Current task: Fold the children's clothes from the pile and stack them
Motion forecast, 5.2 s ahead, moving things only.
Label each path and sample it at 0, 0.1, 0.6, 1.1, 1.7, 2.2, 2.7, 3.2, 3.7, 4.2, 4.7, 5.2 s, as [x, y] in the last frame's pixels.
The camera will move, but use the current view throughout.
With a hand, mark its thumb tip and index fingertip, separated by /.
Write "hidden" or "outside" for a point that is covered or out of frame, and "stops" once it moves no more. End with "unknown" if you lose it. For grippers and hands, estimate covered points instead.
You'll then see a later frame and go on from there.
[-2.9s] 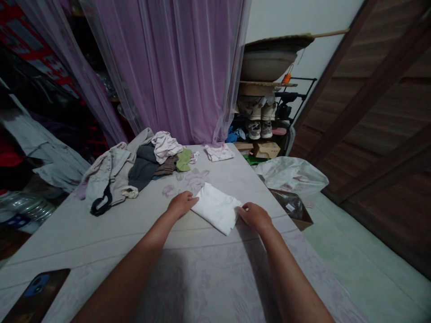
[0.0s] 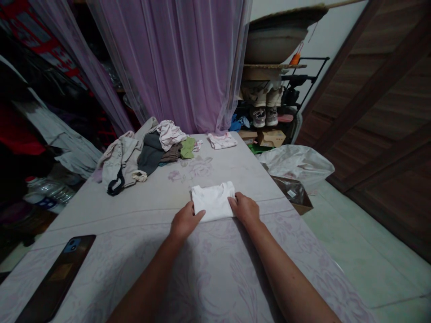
small white shirt: [214, 201] [214, 201] [215, 202] [215, 203] [215, 202] [212, 203] [214, 204] [213, 201] [215, 203] [210, 181] [209, 185] [209, 202]
left hand: [201, 210]/[196, 209] [200, 208]/[197, 211] [196, 207]/[195, 212] [192, 203]/[190, 207] [213, 205]/[210, 193] [209, 205]/[205, 190] [194, 207]/[192, 204] [195, 196]/[190, 190] [197, 196]/[192, 192] [196, 173]/[194, 164] [188, 189]/[192, 189] [194, 199]/[198, 196]
right hand: [231, 198]/[234, 200] [232, 197]/[234, 200] [237, 202]/[236, 209] [238, 202]/[241, 210] [221, 199]/[224, 188] [214, 201]/[216, 189] [234, 200]/[234, 195] [230, 192]/[232, 186] [228, 190]/[228, 186] [225, 172]/[224, 168] [227, 189]/[221, 189] [226, 200]/[221, 201]

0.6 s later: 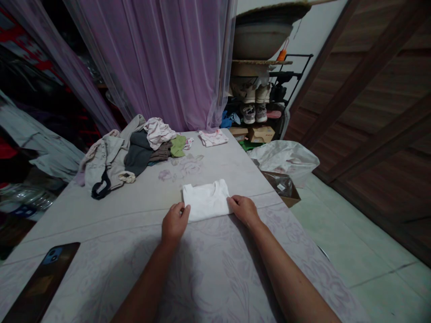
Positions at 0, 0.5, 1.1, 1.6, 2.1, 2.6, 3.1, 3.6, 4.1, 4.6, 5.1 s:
small white shirt: [207, 200] [206, 202] [207, 200] [203, 202] [206, 202] [205, 200] [207, 201] [201, 179] [199, 183] [201, 201] [200, 200]
left hand: [187, 207]/[187, 212] [183, 203]/[182, 207] [205, 204]/[201, 192] [201, 204]/[196, 189] [185, 207]/[184, 203] [186, 195]/[181, 190] [188, 196]/[184, 192] [187, 172]/[185, 163] [179, 189]/[183, 189] [185, 199]/[189, 196] [195, 209]/[198, 205]
right hand: [229, 199]/[228, 206] [230, 199]/[233, 207] [213, 197]/[215, 186] [206, 200]/[208, 187] [225, 197]/[226, 193] [221, 189]/[223, 183] [220, 188]/[220, 184] [216, 170]/[215, 166] [217, 187]/[212, 187] [217, 197]/[213, 199] [209, 206]/[205, 205]

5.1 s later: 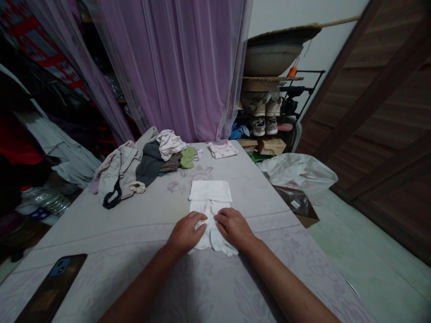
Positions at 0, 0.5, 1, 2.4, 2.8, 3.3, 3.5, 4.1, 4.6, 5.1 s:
left hand: [204, 226]/[208, 221] [192, 204]/[195, 200] [195, 193]/[192, 198] unknown
right hand: [219, 223]/[215, 221] [230, 196]/[228, 193] [227, 195]/[229, 197] [229, 196]/[228, 198] [224, 190]/[225, 187] [228, 196]/[228, 191] [229, 186]/[229, 186] [223, 180]/[225, 173] [218, 194]/[219, 185] [242, 215]/[233, 206]

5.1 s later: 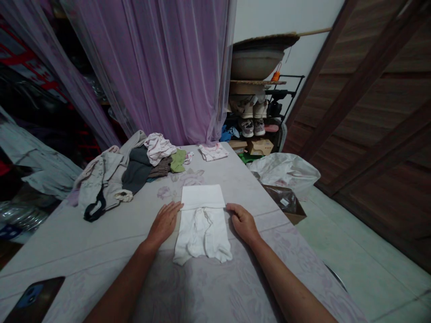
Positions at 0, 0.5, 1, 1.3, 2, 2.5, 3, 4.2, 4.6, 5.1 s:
small white shirt: [203, 222] [203, 220] [202, 198] [204, 197] [204, 195] [203, 194] [203, 181] [200, 201] stops
left hand: [175, 214]/[183, 206] [177, 238]/[187, 233] [182, 191]/[181, 186] [198, 206]/[195, 193] [193, 210]/[191, 196] [187, 206]/[185, 194] [181, 199]/[180, 195] [185, 204]/[184, 198] stops
right hand: [235, 218]/[225, 210] [226, 235]/[218, 233] [221, 190]/[222, 184] [219, 196]/[222, 202] [222, 193]/[223, 193] [214, 193]/[214, 192] [209, 172]/[209, 171] [220, 209]/[218, 210] [252, 186]/[248, 196] [221, 208]/[219, 207]

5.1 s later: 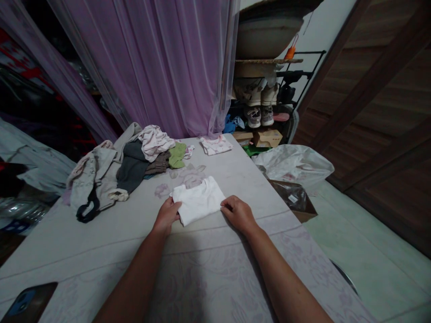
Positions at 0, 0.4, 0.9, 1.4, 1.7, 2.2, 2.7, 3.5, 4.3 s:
small white shirt: [199, 200] [198, 200] [198, 200] [197, 203] [201, 191] hidden hidden [216, 130] [216, 143]
left hand: [184, 203]/[183, 197] [184, 203]/[183, 197] [183, 203]/[183, 197] [184, 197]/[181, 196] [187, 183]/[187, 182] [195, 151]/[191, 147] [192, 175]/[194, 170] stops
right hand: [223, 208]/[221, 207] [222, 209]/[220, 211] [231, 197]/[230, 202] [216, 198]/[219, 198] [219, 183]/[219, 184] unknown

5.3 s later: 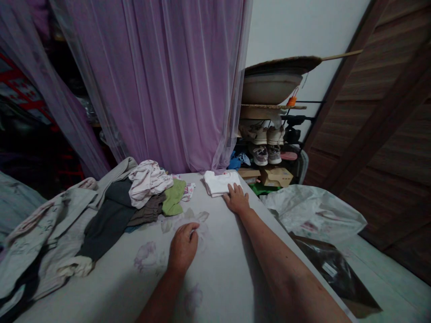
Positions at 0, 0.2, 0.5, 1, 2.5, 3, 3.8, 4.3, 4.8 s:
pale pink striped garment: [52, 205] [52, 205] [52, 205] [52, 205] [52, 205] [54, 212] [154, 266] [174, 276] [180, 254]
left hand: [192, 233]/[199, 227] [192, 233]/[199, 227] [193, 234]/[199, 228] [192, 233]/[199, 228] [26, 270]/[30, 247] [35, 235]/[39, 231] [208, 315]/[221, 282] [143, 308]/[158, 278] [99, 260]/[113, 250]
right hand: [226, 193]/[228, 184] [237, 192]/[235, 182] [241, 185]/[240, 186] [226, 195]/[229, 186] [238, 321]/[232, 302] unknown

